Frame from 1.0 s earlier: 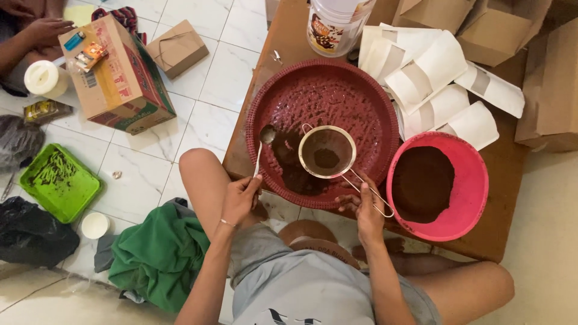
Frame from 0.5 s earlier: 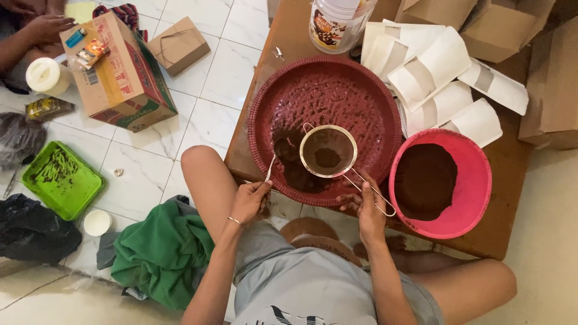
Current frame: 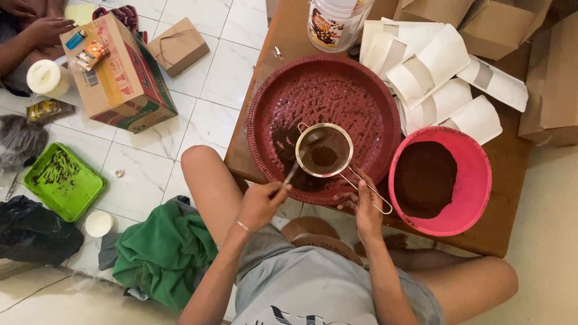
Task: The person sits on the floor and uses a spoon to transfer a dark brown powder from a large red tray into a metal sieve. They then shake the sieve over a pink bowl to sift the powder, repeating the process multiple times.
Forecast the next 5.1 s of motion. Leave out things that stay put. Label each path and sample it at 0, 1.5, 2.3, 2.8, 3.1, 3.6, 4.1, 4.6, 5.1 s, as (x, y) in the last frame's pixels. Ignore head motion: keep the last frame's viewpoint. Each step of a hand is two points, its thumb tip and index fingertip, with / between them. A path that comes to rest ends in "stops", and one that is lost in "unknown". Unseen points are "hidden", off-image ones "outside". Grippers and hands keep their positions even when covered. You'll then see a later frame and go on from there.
metal spoon: (297, 162) (278, 171) (281, 165) stops
metal sieve with wire handle: (324, 151) (329, 158) (368, 162) (438, 175) (464, 163) (446, 175) (442, 171) (437, 164) (431, 160)
left hand: (288, 191)/(280, 202) (280, 196)/(267, 173) (317, 195)/(300, 163) (367, 197)/(362, 156) (439, 179)/(425, 124) (447, 173)/(427, 119) (445, 168)/(416, 113) (426, 158)/(407, 110) (423, 154)/(399, 107)
right hand: (364, 182)/(356, 170) (379, 191)/(365, 177) (431, 184)/(410, 170) (541, 182)/(494, 176) (566, 183)/(521, 171) (544, 179)/(503, 174) (539, 175)/(499, 170) (531, 165)/(491, 161) (521, 159)/(485, 157)

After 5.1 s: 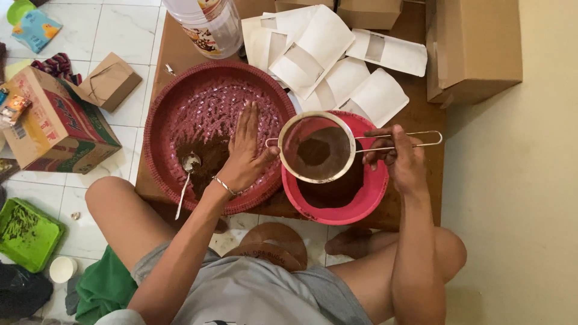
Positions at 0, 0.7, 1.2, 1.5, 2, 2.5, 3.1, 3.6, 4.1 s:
metal sieve with wire handle: (317, 147) (311, 146) (309, 144) (308, 139) (321, 159) (345, 165) (357, 169) (359, 168) (367, 163)
left hand: (283, 146)/(258, 102) (275, 145)/(252, 103) (274, 145)/(251, 104) (271, 146)/(249, 104) (281, 158)/(259, 110) (307, 166)/(286, 115) (323, 173)/(302, 115) (328, 170)/(308, 115) (332, 164)/(315, 114)
right hand: (401, 126)/(372, 132) (393, 126)/(365, 130) (391, 125)/(362, 130) (391, 127)/(362, 130) (408, 142)/(377, 145) (436, 158)/(406, 156) (452, 163)/(420, 162) (454, 165)/(423, 163) (459, 165)/(429, 162)

